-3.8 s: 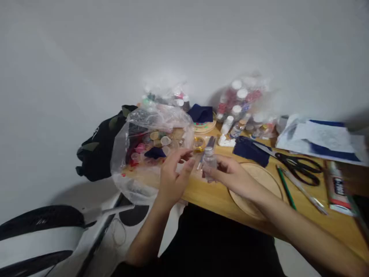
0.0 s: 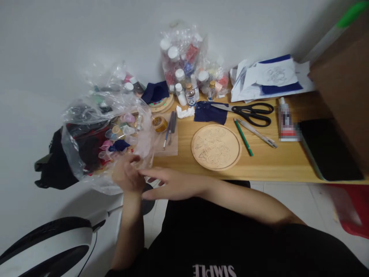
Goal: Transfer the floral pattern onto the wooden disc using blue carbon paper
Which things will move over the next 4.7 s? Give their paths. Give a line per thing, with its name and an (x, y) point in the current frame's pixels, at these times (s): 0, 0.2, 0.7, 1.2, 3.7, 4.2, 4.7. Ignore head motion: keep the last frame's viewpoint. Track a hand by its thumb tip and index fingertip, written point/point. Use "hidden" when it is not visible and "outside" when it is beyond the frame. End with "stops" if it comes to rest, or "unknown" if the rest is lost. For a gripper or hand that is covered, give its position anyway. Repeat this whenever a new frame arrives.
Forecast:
round wooden disc: (216, 147) (216, 147) (216, 146) (216, 145) (209, 150) stops
left hand: (132, 161)/(138, 158) (152, 146)/(148, 138) (194, 147)/(188, 158) (205, 125)/(202, 127) unknown
right hand: (141, 192)/(131, 184) (204, 129)/(194, 130) (228, 124)/(227, 127) (222, 124)/(224, 123) (175, 129)/(174, 131) (242, 104)/(245, 104) (240, 129)/(246, 133)

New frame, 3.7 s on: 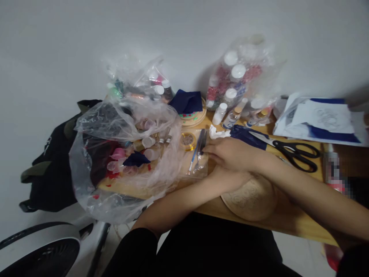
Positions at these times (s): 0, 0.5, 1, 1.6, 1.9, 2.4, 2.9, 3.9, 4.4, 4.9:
green pencil: (291, 185) (291, 185) (291, 185) (289, 178) (346, 188) (276, 161) (316, 162) outside outside outside
wrinkled blue carbon paper: (249, 137) (249, 137) (249, 137) (249, 137) (249, 137) (247, 139) (265, 142) (282, 142) (280, 145) (346, 231)
right hand: (211, 155)/(206, 156) (292, 143)/(292, 142) (283, 169)/(288, 175) (280, 170)/(286, 170) (336, 167)/(325, 160) (256, 156)/(257, 148) (288, 145)/(285, 144) (318, 144)/(309, 148) (313, 144)/(306, 148) unknown

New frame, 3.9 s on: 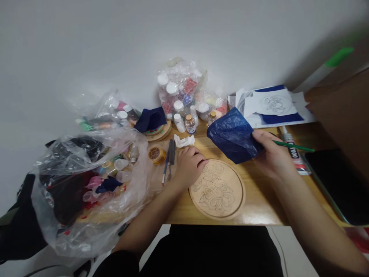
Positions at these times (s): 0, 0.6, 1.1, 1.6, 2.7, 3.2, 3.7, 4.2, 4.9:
green pencil: (293, 146) (291, 147) outside outside (259, 164) (262, 163) (265, 162) (267, 161) (269, 161)
wrinkled blue carbon paper: (234, 136) (231, 139) (308, 215) outside (223, 160) (226, 158) (229, 156) (232, 154) (233, 154)
left hand: (207, 160)/(205, 162) (203, 159)/(201, 158) (201, 157)/(201, 154) (208, 160)/(209, 160) (210, 158)/(207, 150) (201, 166)/(201, 166) (175, 167)/(175, 168) (166, 184)/(162, 180) (152, 177)/(152, 177)

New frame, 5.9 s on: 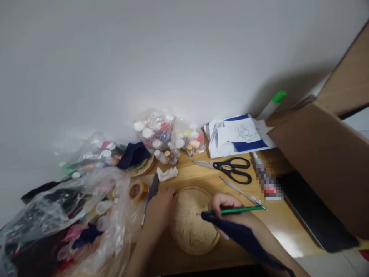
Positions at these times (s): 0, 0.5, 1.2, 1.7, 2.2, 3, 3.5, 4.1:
green pencil: (232, 211) (249, 221) (252, 218) (252, 218) (252, 219) (250, 220) (277, 230) (272, 181)
wrinkled blue carbon paper: (245, 239) (266, 246) (255, 246) (257, 248) (261, 250) (267, 255) (259, 249) (239, 182)
white paper with bold flower pattern: hidden hidden (229, 131) (224, 124) (228, 118) (235, 106) (181, 188) (211, 154)
white paper with faint floral sketch: (240, 131) (240, 131) (261, 121) (257, 131) stops
smooth blue carbon paper: (248, 145) (248, 145) (256, 128) (241, 134) stops
right hand: (218, 221)/(218, 219) (251, 245)/(239, 232) (259, 244)/(247, 230) (256, 240)/(243, 229) (258, 239)/(246, 230) (248, 239)/(242, 230) (244, 216)/(247, 218) (250, 176)/(248, 176)

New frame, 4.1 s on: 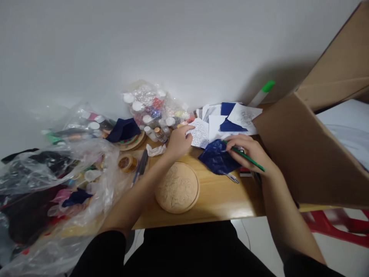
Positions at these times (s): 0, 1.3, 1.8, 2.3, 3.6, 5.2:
green pencil: (246, 157) (252, 144) (233, 157) (210, 174) (232, 132) (240, 129)
wrinkled blue carbon paper: (219, 158) (213, 145) (279, 127) (190, 182) (180, 187) (180, 187)
white paper with bold flower pattern: (199, 133) hidden hidden (194, 155) (195, 150) (221, 116)
white paper scrap: (217, 127) hidden (228, 134) (181, 143) (181, 136) (213, 104)
white paper with faint floral sketch: (244, 117) (244, 117) (244, 117) (244, 117) (231, 114) (240, 108)
smooth blue carbon paper: (229, 119) (229, 119) (229, 119) (229, 119) (229, 119) (238, 103)
right hand: (229, 153)/(228, 153) (221, 139)/(226, 136) (255, 135)/(247, 136) (196, 171)/(192, 173) (229, 126)/(228, 126) (239, 124)/(236, 119)

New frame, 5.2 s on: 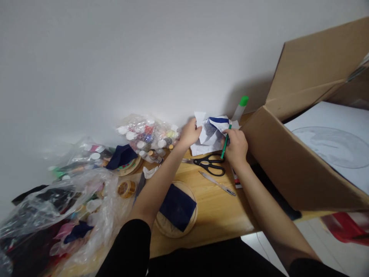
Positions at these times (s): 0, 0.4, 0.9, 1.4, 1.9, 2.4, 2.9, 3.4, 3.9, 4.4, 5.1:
green pencil: (226, 142) (225, 142) (231, 140) (220, 145) (231, 141) (233, 140) (228, 146) (224, 141) (226, 142) stops
white paper with bold flower pattern: (205, 134) (204, 139) (205, 144) (201, 145) (201, 148) (205, 145) (207, 136) stops
white paper scrap: (200, 121) (200, 125) (202, 131) (201, 134) (204, 138) hidden hidden hidden hidden hidden hidden
white paper with faint floral sketch: (221, 125) (222, 126) (224, 127) (225, 127) (227, 124) (228, 124) (225, 126) (227, 125) (228, 122) (230, 126) (227, 128)
smooth blue carbon paper: (218, 121) (216, 122) (216, 129) (215, 132) (218, 124) (217, 129) (212, 132) (214, 133) (215, 133) (180, 145) (182, 152)
left hand: (200, 128)/(201, 123) (195, 130)/(199, 125) (199, 141)/(204, 136) (193, 144)/(197, 142) (194, 145)/(195, 144) (210, 133)/(211, 125) (211, 124)/(213, 131) (212, 132)/(210, 124) (209, 131)/(209, 120) (169, 150)/(168, 142) (169, 162)/(164, 149)
right hand: (224, 138)/(221, 134) (225, 139)/(221, 133) (233, 136)/(228, 131) (218, 149)/(213, 138) (229, 134)/(226, 131) (231, 134)/(228, 130) (219, 138)/(219, 138) (220, 141)/(219, 133) (225, 136)/(221, 134) (221, 142)/(219, 132) (231, 139)/(226, 128)

